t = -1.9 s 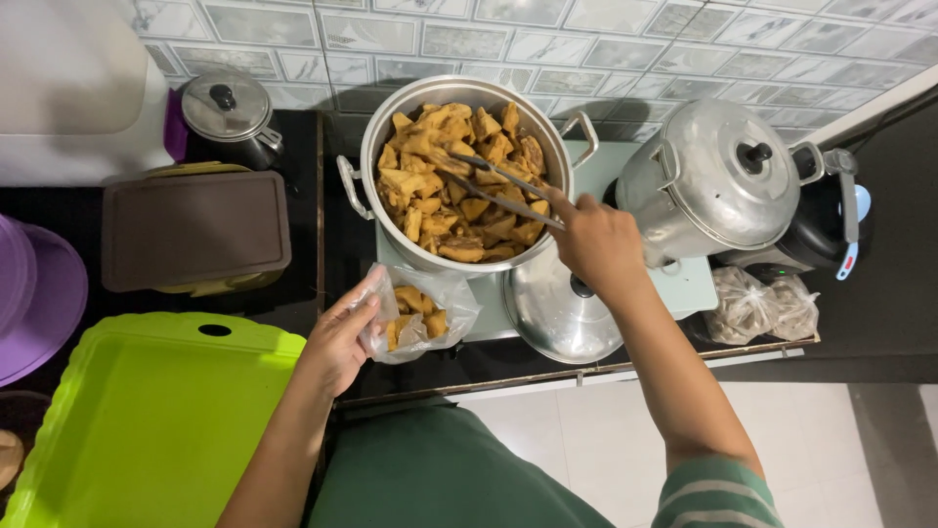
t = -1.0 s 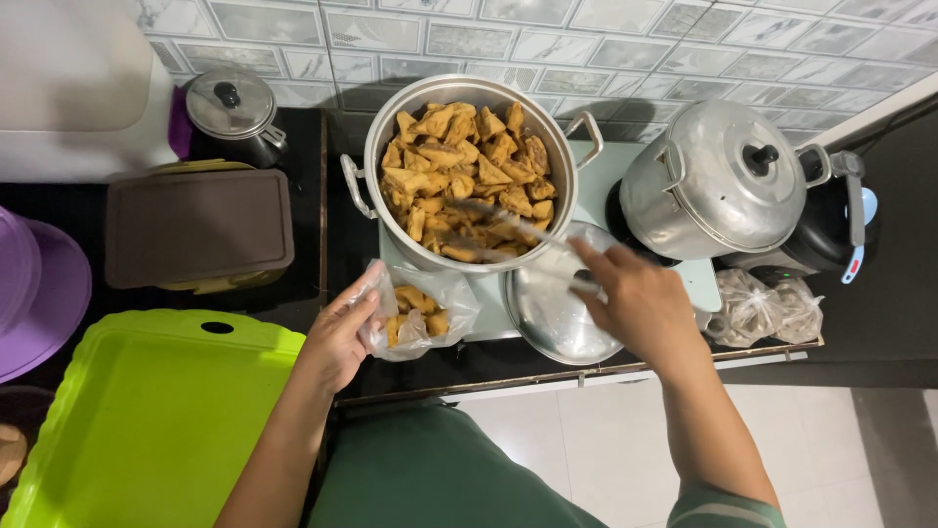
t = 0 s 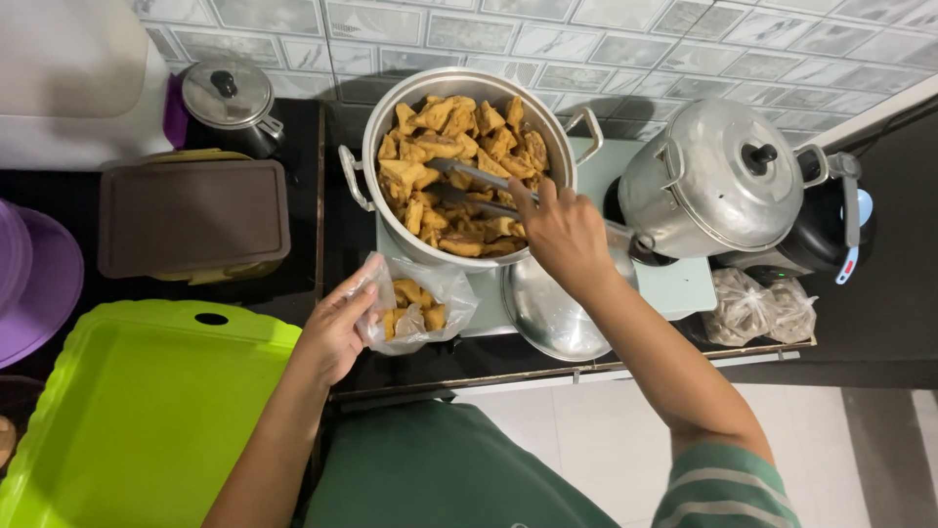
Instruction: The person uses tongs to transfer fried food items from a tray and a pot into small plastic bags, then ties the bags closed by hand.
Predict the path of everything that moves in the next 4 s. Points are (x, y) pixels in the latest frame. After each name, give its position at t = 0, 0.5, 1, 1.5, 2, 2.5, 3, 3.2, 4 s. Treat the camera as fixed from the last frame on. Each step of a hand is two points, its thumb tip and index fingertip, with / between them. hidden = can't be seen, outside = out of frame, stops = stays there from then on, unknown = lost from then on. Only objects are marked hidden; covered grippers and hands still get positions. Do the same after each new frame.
metal tongs with dark tips: (501, 197) (538, 213) (525, 300) (522, 191) (534, 205) (499, 302) (517, 226) (497, 218) (530, 241)
golden fried tofu piece: hidden hidden hidden hidden (465, 168) (405, 293) (407, 292) (409, 291) hidden
right hand: (547, 208)/(516, 181) (562, 249)/(568, 218) (570, 333)/(558, 286) (554, 234)/(555, 184) (566, 244)/(568, 208) (551, 332)/(529, 288) (545, 268)/(555, 217) (512, 259)/(535, 215) (571, 276)/(562, 252)

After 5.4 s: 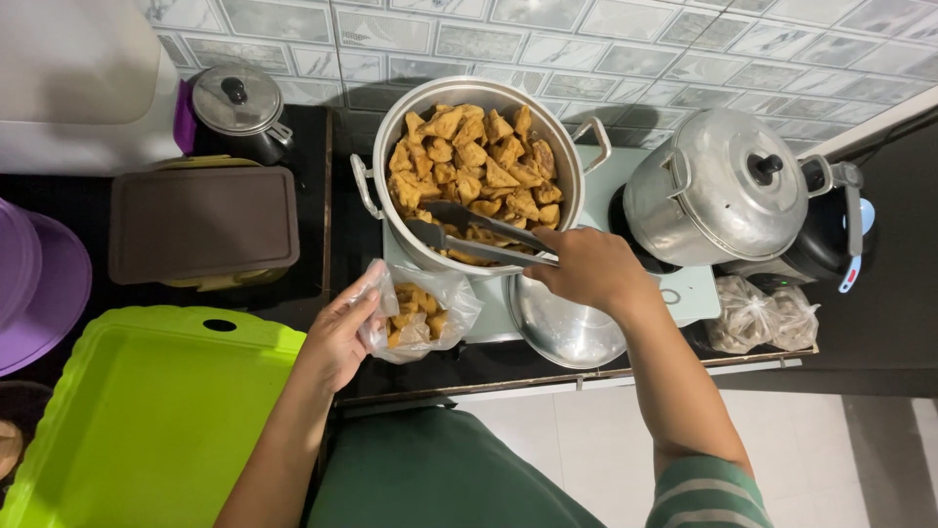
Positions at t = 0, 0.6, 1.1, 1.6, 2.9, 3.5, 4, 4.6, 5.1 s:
metal tongs with dark tips: (495, 241) (538, 237) (541, 271) (568, 229) (552, 213) (573, 221) (497, 322) (549, 304) (581, 226)
golden fried tofu piece: hidden (452, 209) (442, 252) hidden hidden hidden hidden hidden hidden
golden fried tofu piece: hidden hidden hidden hidden hidden (503, 176) (420, 307) hidden hidden
right hand: (528, 271)/(536, 237) (569, 273)/(571, 254) (592, 307)/(579, 281) (595, 284)/(607, 243) (568, 256)/(591, 228) (594, 262)/(584, 258) (534, 351)/(523, 307) (611, 360)/(604, 295) (603, 263)/(615, 231)

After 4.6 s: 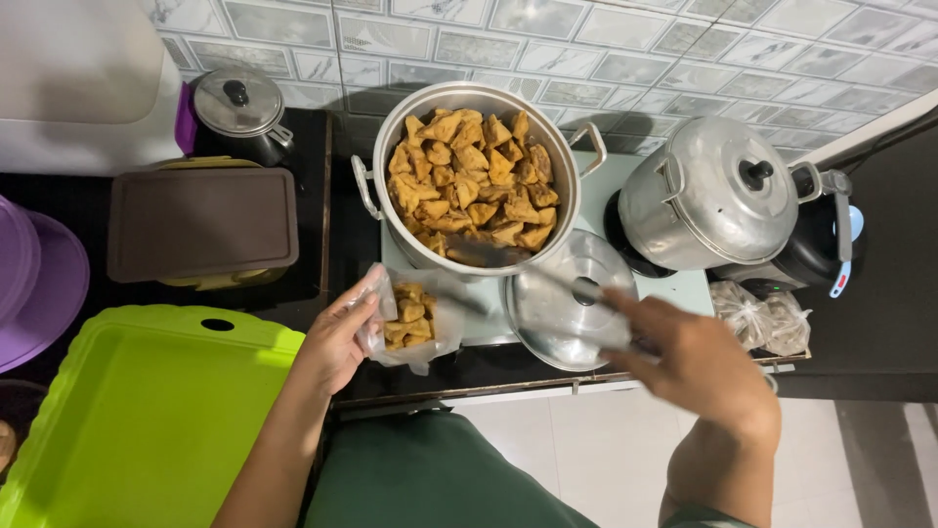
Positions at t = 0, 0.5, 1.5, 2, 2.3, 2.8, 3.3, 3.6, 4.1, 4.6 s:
metal tongs with dark tips: (545, 301) (577, 226) (503, 282) (590, 249) (574, 231) (581, 220) (508, 305) (556, 246) (559, 248) (556, 224)
right hand: (606, 356)/(599, 292) (599, 262)/(610, 232) (548, 328)/(545, 289) (639, 286)/(630, 244) (615, 247)/(595, 216) (620, 243)/(614, 212) (557, 330)/(535, 282) (602, 286)/(597, 237) (589, 270)/(582, 239) (597, 242)/(592, 215)

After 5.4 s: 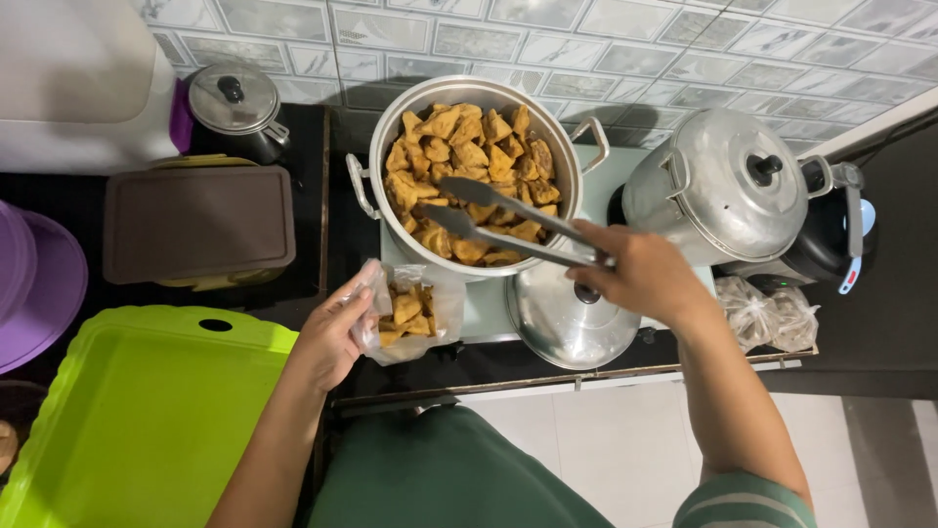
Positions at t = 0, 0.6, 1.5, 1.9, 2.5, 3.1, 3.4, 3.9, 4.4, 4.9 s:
metal tongs with dark tips: (528, 230) (529, 242) (497, 301) (537, 242) (519, 251) (516, 314) (534, 323) (526, 185) (521, 185) (531, 181)
right hand: (571, 278)/(572, 225) (566, 275)/(563, 245) (549, 331)/(538, 286) (572, 278)/(567, 227) (562, 286)/(556, 248) (554, 337)/(533, 299) (577, 354)/(562, 302) (544, 241)/(574, 191) (543, 235)/(561, 192) (557, 230)/(565, 200)

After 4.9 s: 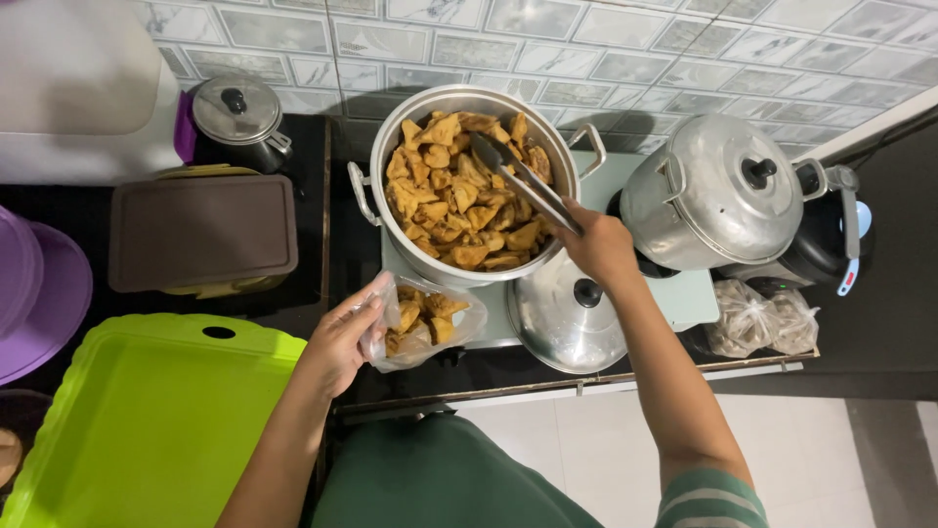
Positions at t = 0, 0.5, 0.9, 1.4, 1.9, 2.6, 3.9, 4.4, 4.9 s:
metal tongs with dark tips: (531, 186) (511, 276) (545, 215) (531, 158) (517, 266) (521, 219) (533, 260) (546, 237) (504, 236)
right hand: (556, 235)/(564, 205) (559, 323)/(551, 288) (571, 272)/(581, 230) (548, 201)/(567, 169) (577, 307)/(565, 266) (543, 265)/(555, 223) (588, 304)/(578, 262) (583, 277)/(581, 233) (534, 273)/(527, 221)

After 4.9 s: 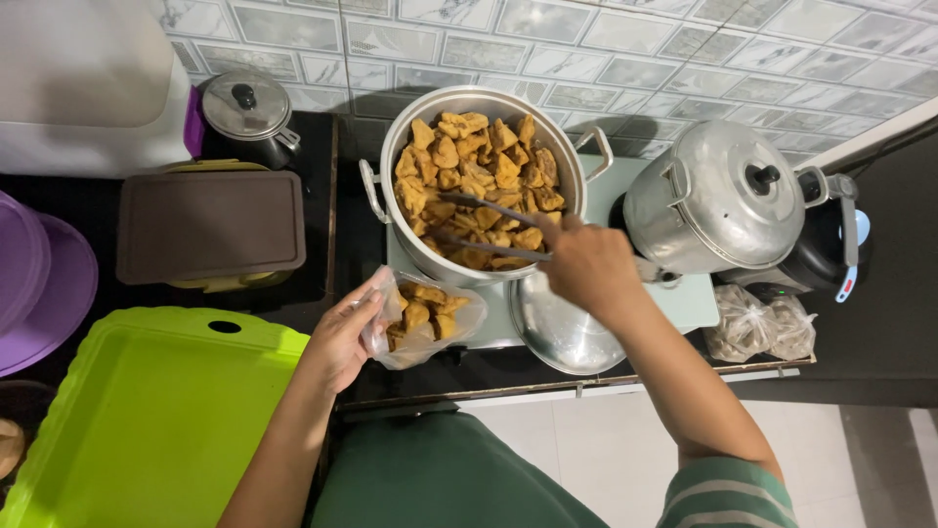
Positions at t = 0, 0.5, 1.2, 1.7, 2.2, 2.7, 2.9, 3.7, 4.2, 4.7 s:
metal tongs with dark tips: (513, 235) (495, 240) (531, 289) (561, 204) (511, 198) (582, 139) (514, 155) (501, 210) stops
clear plastic bag of fried pieces: (425, 318) (426, 316) (423, 319) (426, 312) (418, 328) (428, 324) (433, 326) (347, 395) (176, 478) (171, 512)
left hand: (378, 296)/(378, 273) (380, 294)/(380, 270) (376, 293)/(378, 271) (385, 286)/(372, 248) (416, 321)/(417, 342) (420, 328)/(413, 311) (421, 320)/(419, 304) (316, 373)/(302, 353) (161, 499)/(131, 466) outside
right hand: (541, 272)/(535, 220) (535, 268)/(528, 234) (582, 327)/(577, 285) (573, 261)/(527, 231) (537, 220)/(473, 196) (569, 171)/(547, 189) (519, 221)/(542, 187) (470, 289)/(476, 293) (194, 436)/(181, 404) (197, 511)/(237, 489)

